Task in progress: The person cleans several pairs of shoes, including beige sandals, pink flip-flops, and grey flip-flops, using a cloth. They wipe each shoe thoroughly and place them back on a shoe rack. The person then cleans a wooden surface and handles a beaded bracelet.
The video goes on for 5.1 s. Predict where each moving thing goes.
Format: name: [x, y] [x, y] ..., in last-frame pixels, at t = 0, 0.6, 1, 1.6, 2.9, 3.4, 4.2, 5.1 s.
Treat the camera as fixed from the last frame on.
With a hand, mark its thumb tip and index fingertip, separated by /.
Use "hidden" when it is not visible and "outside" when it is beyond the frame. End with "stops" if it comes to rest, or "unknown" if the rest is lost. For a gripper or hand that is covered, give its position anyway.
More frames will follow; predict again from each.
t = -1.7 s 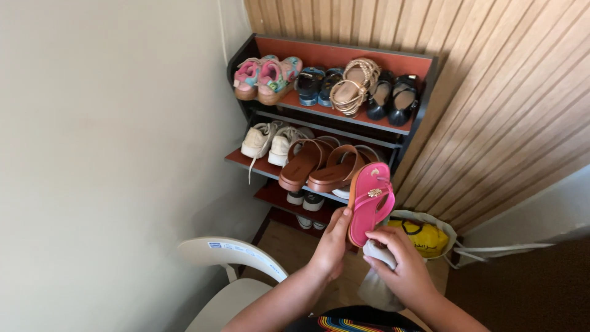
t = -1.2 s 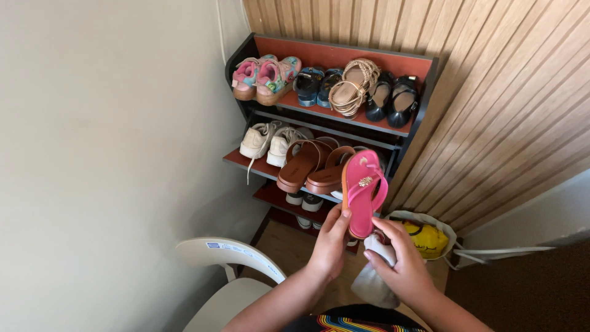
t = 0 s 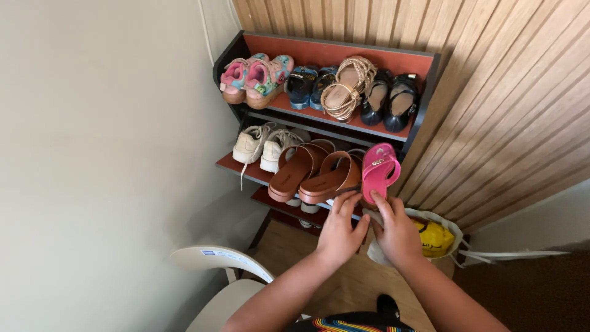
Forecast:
pink flip-flops: [379, 175] [388, 182] [390, 186] [396, 188] [387, 188] [395, 188] [392, 185] [394, 183]
pink and white cloth: [378, 242] [382, 256] [382, 259] [384, 261] [379, 261] [376, 257] [380, 257] [379, 249]
brown platform sandal: [330, 179] [340, 170] [338, 176] [344, 183] [347, 176] [366, 174] [360, 165] [369, 159]
brown platform sandal: [297, 172] [297, 172] [297, 172] [297, 172] [297, 172] [297, 172] [297, 172] [323, 154]
left hand: [369, 218]/[362, 195] [343, 183]/[344, 180] [345, 188]/[345, 185] [352, 194]/[352, 194] [349, 190]/[351, 190] [358, 192]/[359, 189] [371, 186]/[371, 176] [321, 176]/[314, 166]
right hand: [372, 222]/[373, 191] [376, 233]/[382, 208] [377, 237]/[382, 210] [380, 236]/[390, 210] [372, 238]/[377, 201] [373, 233]/[384, 200] [376, 236]/[385, 201] [376, 226]/[386, 192]

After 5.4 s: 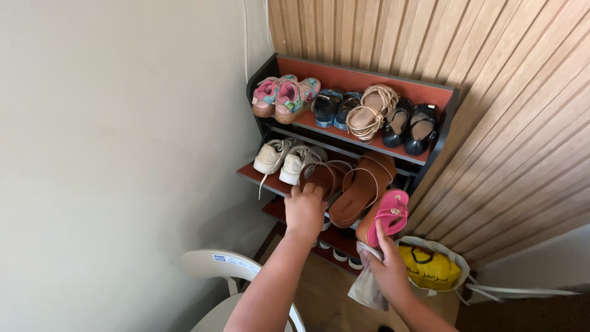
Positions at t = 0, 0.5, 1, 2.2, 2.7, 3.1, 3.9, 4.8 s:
pink flip-flops: [386, 218] [387, 214] [380, 214] [377, 189] [359, 179] stops
pink and white cloth: [366, 281] [368, 279] [365, 280] [383, 250] [373, 251] [356, 247] [243, 290] outside
brown platform sandal: [362, 190] [362, 190] [362, 190] [338, 181] [250, 230] stops
brown platform sandal: [322, 183] [326, 162] [325, 164] [292, 154] stops
left hand: [321, 204]/[317, 194] [329, 176]/[321, 169] [330, 182]/[323, 170] [345, 209]/[339, 202] [347, 222]/[335, 196] [346, 230]/[338, 206] [231, 290]/[235, 277] outside
right hand: [365, 255]/[377, 222] [368, 253]/[378, 219] [362, 256]/[373, 221] [374, 221]/[363, 195] [377, 225]/[390, 202] [358, 231]/[370, 222] [234, 296]/[237, 260] outside

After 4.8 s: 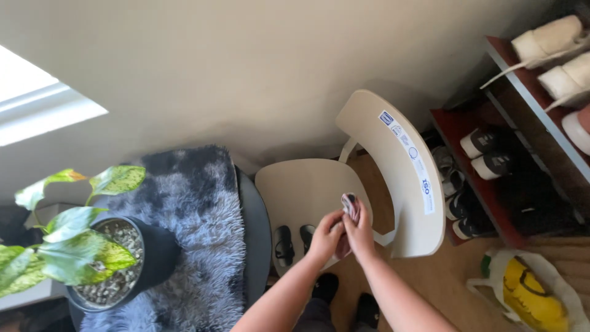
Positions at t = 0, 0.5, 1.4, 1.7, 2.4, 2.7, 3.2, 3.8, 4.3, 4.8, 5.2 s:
pink and white cloth: [348, 221] [317, 242] [393, 237] [496, 250] outside outside outside outside outside outside outside
grey flip-flop: [284, 246] [280, 233] [323, 214] [433, 227] [584, 264] outside outside outside outside outside outside
grey flip-flop: [308, 238] [308, 238] [363, 217] [408, 231] [576, 285] outside outside outside outside [540, 308] [492, 267]
left hand: [342, 227]/[345, 215] [290, 233]/[275, 223] [320, 225]/[327, 216] [449, 242]/[455, 225] outside outside outside outside outside outside outside
right hand: [341, 215]/[356, 198] [323, 229]/[322, 227] [402, 226]/[400, 203] [514, 229]/[506, 199] outside outside outside outside outside outside outside

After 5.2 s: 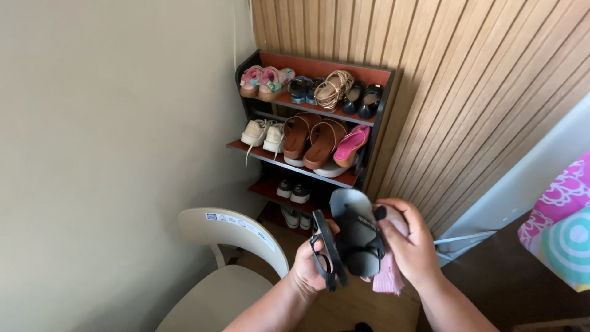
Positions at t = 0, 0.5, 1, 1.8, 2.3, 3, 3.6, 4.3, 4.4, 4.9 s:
pink and white cloth: [390, 254] [355, 234] [355, 286] [340, 261] [369, 266] [363, 224] [376, 258] [374, 255] [354, 246] [367, 267]
grey flip-flop: [356, 231] [343, 214] [333, 224] [329, 219] [349, 225] [347, 245] [325, 221] hidden hidden hidden
grey flip-flop: [326, 249] [325, 240] [315, 248] [309, 237] [331, 248] [355, 279] [351, 229] [346, 242] [347, 241] [348, 255]
left hand: [322, 241]/[334, 229] [317, 233]/[333, 217] [307, 241]/[322, 224] [300, 231]/[314, 214] [322, 243]/[341, 222] [339, 277]/[353, 263] [311, 226]/[348, 215] [352, 251]/[352, 218] [360, 256]/[362, 233] [359, 268]/[361, 245]
right hand: [381, 222]/[380, 201] [348, 256]/[346, 228] [350, 260]/[343, 252] [346, 265]/[338, 248] [366, 231]/[364, 216] [354, 239]/[353, 217] [376, 238]/[378, 210] [370, 235]/[367, 217] [348, 258]/[338, 246] [351, 231]/[350, 226]

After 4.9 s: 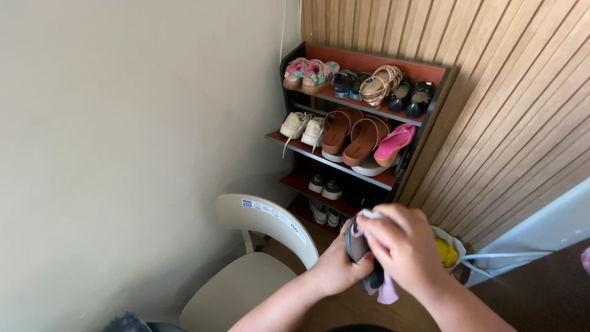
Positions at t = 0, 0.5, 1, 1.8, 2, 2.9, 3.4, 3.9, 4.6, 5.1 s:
pink and white cloth: [380, 263] [381, 255] [367, 247] [362, 275] [354, 257] [344, 273] [347, 285] [369, 274] [364, 269] [365, 256]
grey flip-flop: hidden hidden [366, 220] [354, 210] [352, 206] [332, 206] [355, 229] [377, 220] [353, 226] [324, 212]
grey flip-flop: [360, 249] [350, 233] [346, 240] [333, 223] [332, 221] [312, 218] [324, 226] [307, 211] [332, 212] [306, 208]
left hand: [371, 263]/[375, 240] [324, 215]/[359, 228] [322, 220]/[354, 219] [308, 214]/[339, 208] [310, 215]/[342, 214] [288, 208]/[321, 205] [301, 208]/[338, 221] [294, 199]/[321, 200] [353, 237]/[332, 201] [322, 215]/[310, 196]
right hand: [365, 225]/[364, 220] [386, 227]/[391, 214] [355, 261]/[349, 252] [360, 256]/[357, 242] [345, 262]/[344, 251] [342, 256]/[336, 243] [367, 247]/[356, 226] [394, 223]/[382, 209] [362, 238]/[361, 219] [378, 249]/[390, 223]

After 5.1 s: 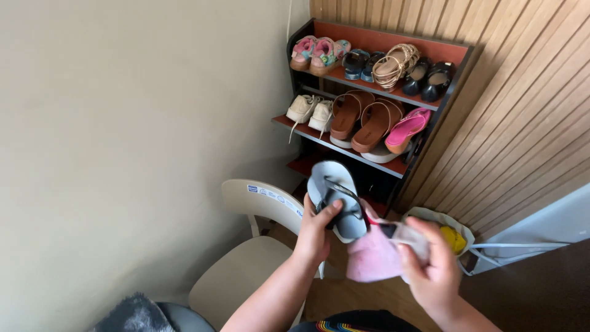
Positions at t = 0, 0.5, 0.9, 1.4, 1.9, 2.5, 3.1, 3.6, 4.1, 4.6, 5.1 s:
pink and white cloth: [383, 251] [371, 252] [377, 233] [373, 242] [398, 239] [385, 225] [396, 235] [400, 241] [399, 240] [401, 242] [392, 268]
grey flip-flop: [339, 201] [341, 196] [345, 198] [348, 201] [370, 226] [365, 229] [371, 229] [375, 232] [374, 230] [371, 228] [358, 221]
grey flip-flop: [320, 197] [318, 194] [322, 198] [322, 198] [348, 214] [347, 217] [352, 222] [356, 223] [356, 221] [347, 216] [334, 209]
left hand: [337, 206]/[324, 184] [339, 202]/[325, 183] [342, 203]/[332, 190] [345, 207]/[327, 191] [381, 234]/[354, 200] [362, 239]/[347, 211] [366, 245]/[348, 213] [367, 246]/[350, 215] [367, 245]/[348, 213] [373, 238]/[349, 211] [354, 224]/[340, 202]
right hand: [397, 243]/[412, 218] [375, 238]/[388, 218] [355, 238]/[374, 199] [370, 233]/[365, 217] [391, 208]/[387, 193] [382, 200]/[381, 188] [373, 225]/[369, 190] [385, 218]/[378, 207] [385, 215]/[380, 207] [398, 216]/[393, 196] [393, 233]/[387, 240]

